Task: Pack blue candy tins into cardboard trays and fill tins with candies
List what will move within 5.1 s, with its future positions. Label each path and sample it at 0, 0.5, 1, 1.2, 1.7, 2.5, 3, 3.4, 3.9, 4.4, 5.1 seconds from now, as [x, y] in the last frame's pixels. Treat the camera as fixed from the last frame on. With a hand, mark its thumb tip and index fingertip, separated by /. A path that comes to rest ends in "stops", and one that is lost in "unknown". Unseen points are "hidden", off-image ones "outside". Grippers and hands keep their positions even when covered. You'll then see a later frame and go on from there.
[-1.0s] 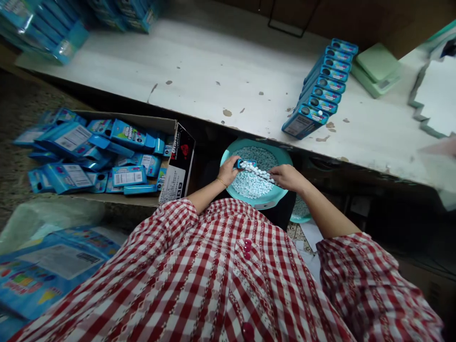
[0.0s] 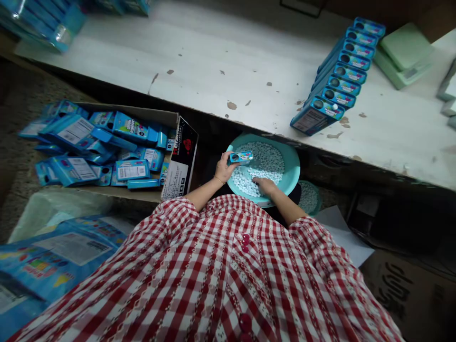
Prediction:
blue candy tin: [240, 158] [246, 159] [248, 162] [245, 162] [243, 159] [247, 163] [248, 159] [251, 162] [264, 163] [281, 96] [316, 124]
long metal scoop: [269, 170] [264, 172] [267, 172] [273, 170] [252, 181] [265, 170] [263, 176] stops
left hand: [239, 163]/[234, 154] [242, 163]/[241, 155] [243, 166]/[243, 158] [241, 165]/[240, 157] [241, 164]/[237, 156] [242, 166]/[243, 158] [239, 162]/[243, 154] [245, 165]/[245, 155] [257, 170]/[255, 155] [250, 145]/[242, 118] [316, 139]/[311, 91]

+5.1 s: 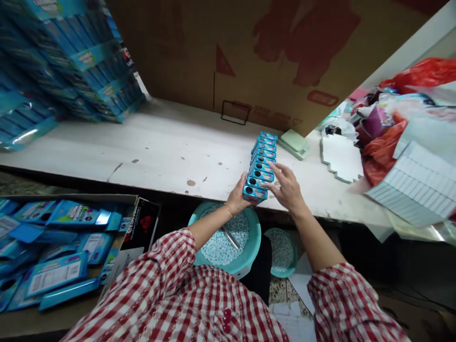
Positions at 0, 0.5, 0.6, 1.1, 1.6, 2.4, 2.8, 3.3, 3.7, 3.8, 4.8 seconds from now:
blue candy tin: [255, 193] [260, 189] [263, 181] [269, 163] [267, 166] stops
blue candy tin: hidden hidden hidden hidden [104, 224] [105, 219] [125, 224] [193, 235] [198, 232] [199, 232] [207, 226]
long metal scoop: [231, 237] [231, 237] [231, 237] [231, 237] [231, 237] [242, 218] [219, 235] [230, 232] [243, 237] [243, 238] [227, 231]
row of blue candy tins: [263, 160] [264, 159] [265, 154] [271, 138] stops
left hand: [258, 204]/[245, 172] [266, 195]/[251, 168] [268, 189]/[254, 163] [271, 175]/[255, 149] [122, 221]/[110, 212] [111, 221]/[101, 214] [105, 237]/[121, 232] [188, 243]/[184, 229] unknown
right hand: [262, 182]/[265, 162] [254, 142]/[258, 134] [255, 138]/[260, 131] [281, 124]/[283, 118] [236, 238]/[238, 231] [241, 236]/[241, 233] [225, 247]/[221, 245] [240, 246]/[232, 243] [249, 256]/[242, 255] [249, 257]/[242, 257] [230, 246]/[232, 234]

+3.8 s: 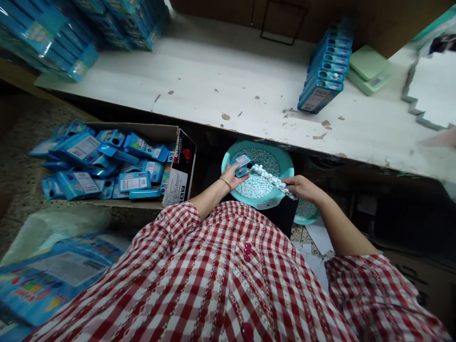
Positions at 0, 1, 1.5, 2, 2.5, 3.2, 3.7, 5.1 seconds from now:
blue candy tin: [234, 164] [241, 163] [248, 176] [232, 167] [232, 167] [227, 164] [235, 156] [234, 159]
long metal scoop: [274, 181] [256, 177] [256, 177] [250, 177] [245, 178] [240, 178] [260, 174] hidden
right hand: [283, 189]/[276, 190] [263, 181]/[265, 173] [250, 185]/[252, 171] unknown

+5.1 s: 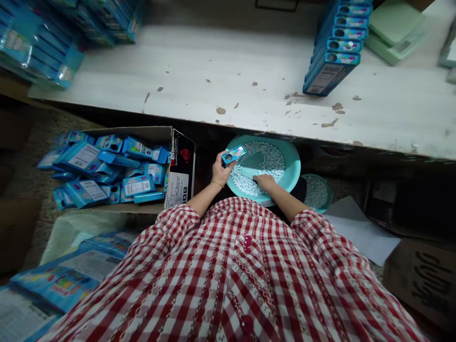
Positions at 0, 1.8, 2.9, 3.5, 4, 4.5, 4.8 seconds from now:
blue candy tin: [234, 156] [239, 161] [246, 162] [309, 102] [323, 86] stops
blue candy tin: [138, 149] [138, 149] [138, 149] [138, 149] [138, 149] [163, 153] [183, 156]
long metal scoop: hidden hidden [274, 171] [259, 170] [259, 170] [259, 170] [250, 169]
left hand: [237, 162]/[228, 153] [240, 167]/[234, 158] [243, 167]/[241, 158] [218, 143]/[205, 125] [170, 166]/[158, 151] unknown
right hand: [259, 183]/[253, 182] [258, 183]/[254, 182] [286, 176]/[280, 177] [315, 106]/[317, 82] [302, 139]/[299, 129] [273, 180]/[270, 178] [246, 178]/[244, 170]

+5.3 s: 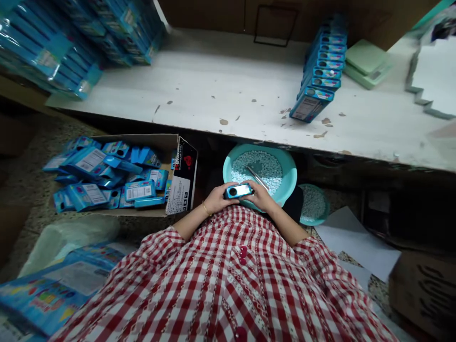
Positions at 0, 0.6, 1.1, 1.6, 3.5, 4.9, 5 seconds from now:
blue candy tin: [239, 191] [228, 177] [227, 178] [228, 178] [233, 162] [237, 168] [237, 167]
long metal scoop: [258, 179] [274, 161] [260, 176] hidden [252, 187] hidden hidden
left hand: [237, 203]/[236, 185] [230, 173]/[225, 171] [229, 172]/[224, 171] [228, 171]/[224, 170] [238, 168]/[232, 162] [242, 174]/[236, 166] [241, 174]/[235, 166]
right hand: [243, 195]/[242, 183] [277, 174]/[275, 174] [263, 181]/[260, 177] [255, 192]/[255, 193] [261, 191]/[257, 192] unknown

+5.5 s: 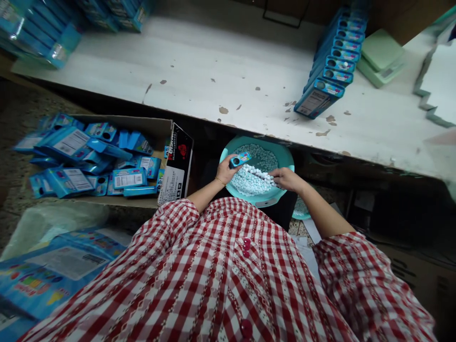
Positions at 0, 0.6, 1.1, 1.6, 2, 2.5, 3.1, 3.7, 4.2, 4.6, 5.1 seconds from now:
blue candy tin: [239, 160] [243, 164] [240, 162] [239, 160] [242, 161] [241, 163] [242, 163] [241, 166] [252, 165] [311, 107] [305, 109]
long metal scoop: [259, 173] [258, 170] [267, 166] [261, 172] [256, 175] [257, 171] [251, 177] stops
left hand: [241, 166]/[237, 157] [242, 169]/[241, 160] [242, 168]/[239, 158] [240, 167]/[236, 157] [240, 168]/[239, 158] [241, 169]/[238, 159] [244, 170]/[240, 159] [242, 169]/[242, 162] [252, 170]/[248, 154] [208, 146]/[200, 135] [164, 158]/[159, 155]
right hand: [273, 180]/[266, 183] [271, 174]/[267, 177] [278, 174]/[270, 171] [254, 186]/[249, 186] [267, 181]/[261, 181] [272, 176]/[266, 180] [262, 173]/[260, 169] [246, 174]/[237, 163] [259, 167]/[255, 155] [325, 107]/[324, 94] [273, 168]/[269, 163]

